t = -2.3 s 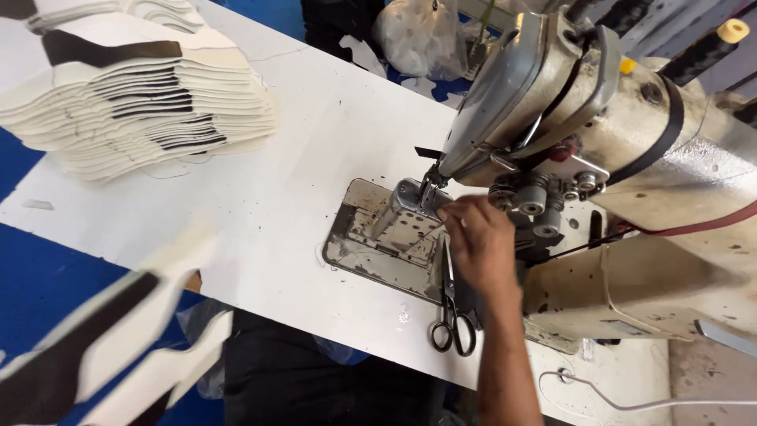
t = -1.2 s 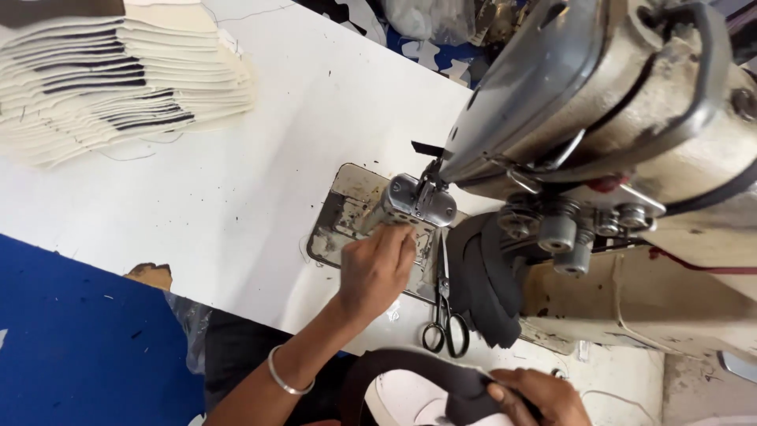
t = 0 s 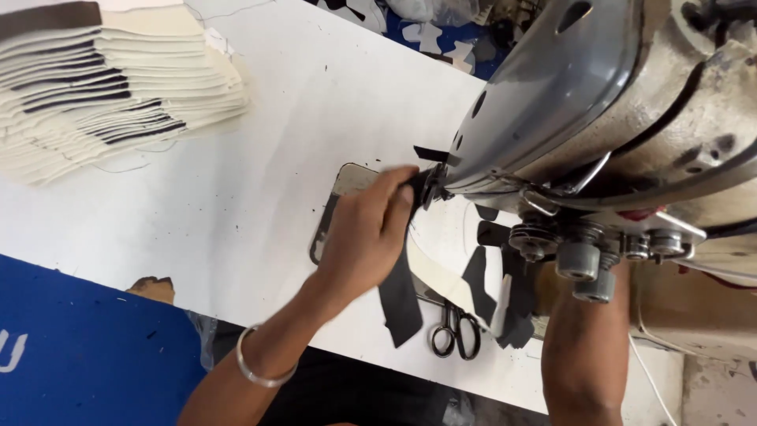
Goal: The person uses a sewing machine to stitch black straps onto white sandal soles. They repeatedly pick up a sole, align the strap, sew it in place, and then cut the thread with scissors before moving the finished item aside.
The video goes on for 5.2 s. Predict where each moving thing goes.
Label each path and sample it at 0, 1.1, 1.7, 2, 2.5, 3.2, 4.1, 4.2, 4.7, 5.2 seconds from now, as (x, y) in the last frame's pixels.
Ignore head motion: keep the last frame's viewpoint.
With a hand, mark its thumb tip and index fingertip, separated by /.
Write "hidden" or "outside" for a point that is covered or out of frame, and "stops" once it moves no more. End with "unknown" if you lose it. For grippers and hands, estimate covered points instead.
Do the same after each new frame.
white shoe upper with black strap: (452, 254) (468, 355) (455, 335) (399, 360) (387, 363) (391, 366) (391, 367) (390, 368) (391, 369) (444, 270)
left hand: (410, 202)/(415, 184) (402, 318)/(423, 278) (405, 295)/(397, 262) (333, 309)/(332, 290) (326, 310)/(325, 292) (327, 313)/(325, 295) (324, 318)/(323, 298) (324, 318)/(323, 300) (339, 324)/(340, 312) (394, 242)/(404, 212)
right hand: (504, 234)/(511, 220) (475, 417)/(470, 364) (422, 404)/(433, 343) (458, 241)/(478, 205) (505, 197)/(501, 182) (455, 203)/(457, 187) (489, 212)/(478, 198) (498, 204)/(480, 193) (487, 211)/(498, 209) (506, 298)/(547, 264)

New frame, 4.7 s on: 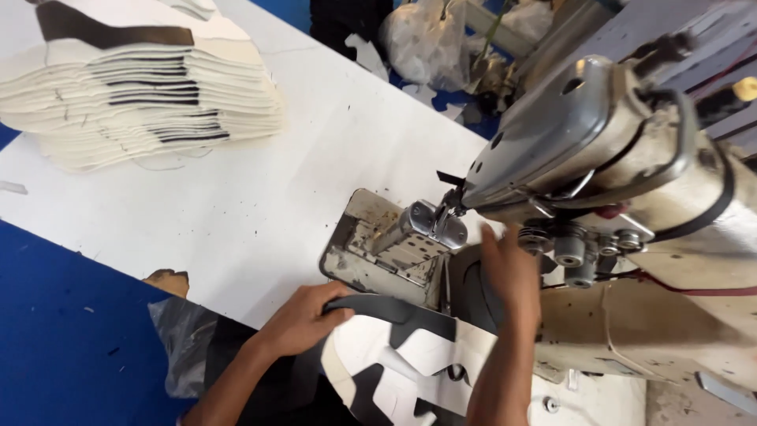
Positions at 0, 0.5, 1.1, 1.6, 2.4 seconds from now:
white shoe upper with black strap: (393, 355) (450, 268) (456, 237) (464, 241) (462, 243)
left hand: (351, 310)/(351, 303) (417, 235)/(427, 214) (428, 234)/(427, 208) (438, 227)/(436, 200) (430, 232)/(428, 205)
right hand: (484, 229)/(492, 230) (496, 299)/(529, 278) (491, 229)/(497, 235) (466, 258)/(477, 225) (472, 234)/(480, 220)

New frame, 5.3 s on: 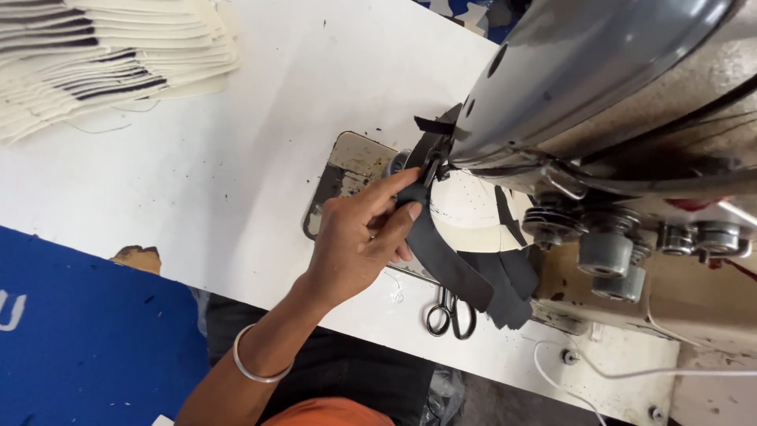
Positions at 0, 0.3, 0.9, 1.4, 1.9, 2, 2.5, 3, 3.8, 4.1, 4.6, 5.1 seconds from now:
left hand: (418, 212)/(419, 171) (419, 228)/(417, 178) (415, 223)/(418, 211) (407, 233)/(419, 219) (409, 228)/(417, 220) (409, 228)/(415, 221) (404, 225)/(415, 214) (409, 213)/(418, 201) (407, 229)/(415, 213) (400, 229)/(414, 214) (406, 217)/(414, 201) (403, 235)/(414, 217)

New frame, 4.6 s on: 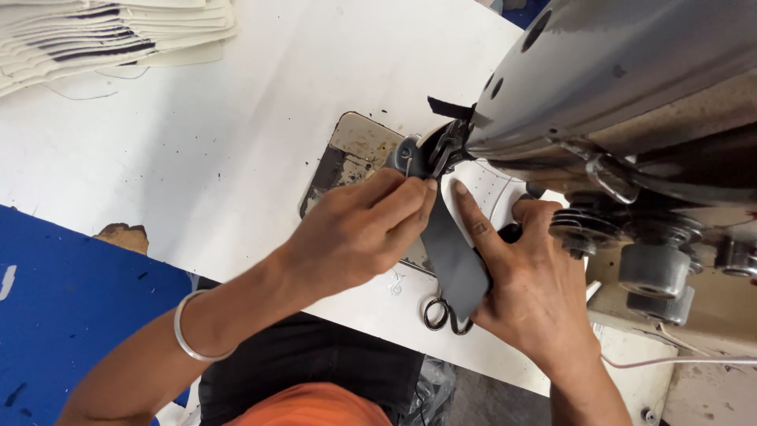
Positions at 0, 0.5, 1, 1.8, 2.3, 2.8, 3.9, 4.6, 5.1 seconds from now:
white shoe upper with black strap: (479, 211) (477, 212) (474, 210) (475, 223) (472, 225) (474, 232) (438, 240) (447, 232) (441, 216)
left hand: (413, 203)/(423, 185) (410, 222)/(423, 203) (408, 219)/(421, 208) (412, 204)/(419, 187) (404, 213)/(419, 198) (400, 217)/(416, 200) (387, 199)/(413, 183) (397, 220)/(409, 190) (411, 180)/(419, 157)
right hand: (470, 277)/(462, 183) (468, 283)/(460, 192) (443, 283)/(457, 193) (410, 292)/(467, 205) (404, 289)/(461, 197) (383, 292)/(462, 200) (364, 272)/(458, 197) (428, 266)/(459, 230) (433, 243)/(463, 207)

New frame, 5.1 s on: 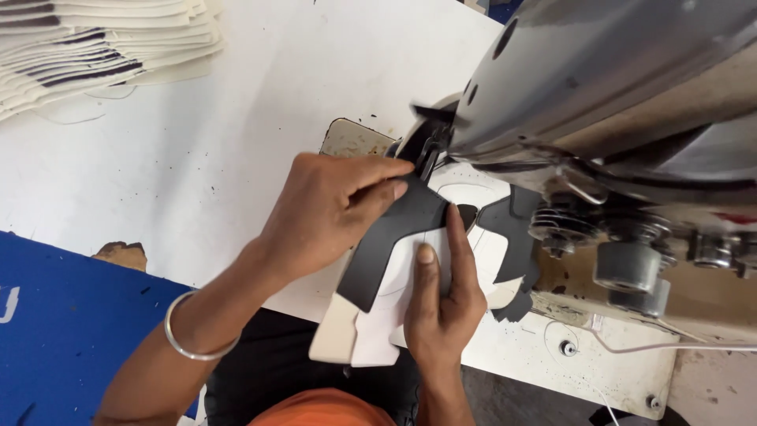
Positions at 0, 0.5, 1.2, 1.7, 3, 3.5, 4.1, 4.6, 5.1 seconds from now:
white shoe upper with black strap: (428, 225) (446, 207) (455, 126) (442, 67) (408, 116) stops
white shoe upper with dark side panels: hidden hidden hidden outside outside hidden (437, 281) (438, 298) (439, 299)
curved black strap: hidden hidden hidden (509, 253) hidden hidden (495, 310) (368, 262) (371, 256)
left hand: (402, 189)/(409, 165) (418, 161)/(445, 131) (420, 141)/(425, 108) (359, 120)/(353, 68) outside unknown
right hand: (426, 249)/(455, 213) (448, 221)/(477, 181) (503, 155)/(512, 136) (547, 224)/(579, 219) unknown

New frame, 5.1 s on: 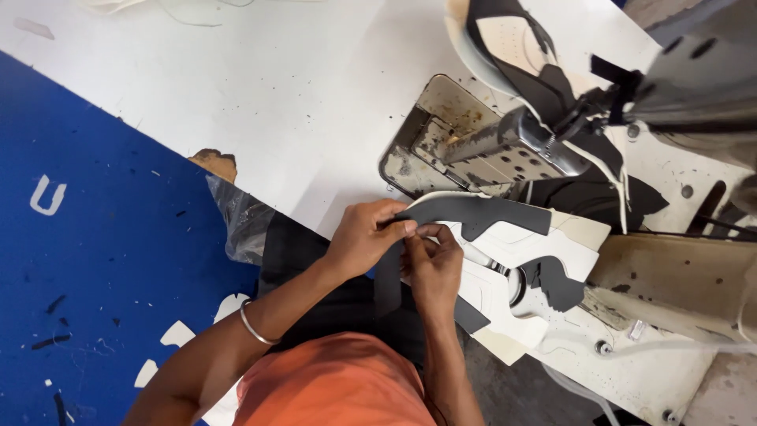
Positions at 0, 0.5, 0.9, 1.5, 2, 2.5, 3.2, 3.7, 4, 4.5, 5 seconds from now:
white shoe upper with dark side panels: (497, 266) (483, 311) (496, 329) (480, 335) (467, 329) (476, 342) (491, 211) (487, 202) (488, 200) (513, 189) (560, 197)
curved black strap: (435, 213) (481, 308) (483, 282) (469, 288) (447, 268) (483, 299) (508, 156) (508, 146) (510, 144) (520, 137) (516, 184)
left hand: (412, 229)/(412, 216) (413, 302)/(414, 285) (413, 285)/(409, 270) (442, 306)/(440, 281) (427, 268)/(414, 290) (489, 306)/(469, 297) (508, 148)/(543, 143) (513, 131)/(547, 130) (510, 126)/(547, 125) (522, 128)/(553, 113) (535, 159)/(543, 125)
right hand: (409, 230)/(413, 237) (552, 297)/(545, 254) (550, 299)/(556, 294) (544, 301)/(545, 301) (527, 275)/(532, 287) (523, 310)/(522, 293) (580, 152)/(601, 140) (577, 146)/(589, 127) (582, 147)/(588, 130) (460, 258)/(515, 183) (586, 251)/(547, 187)

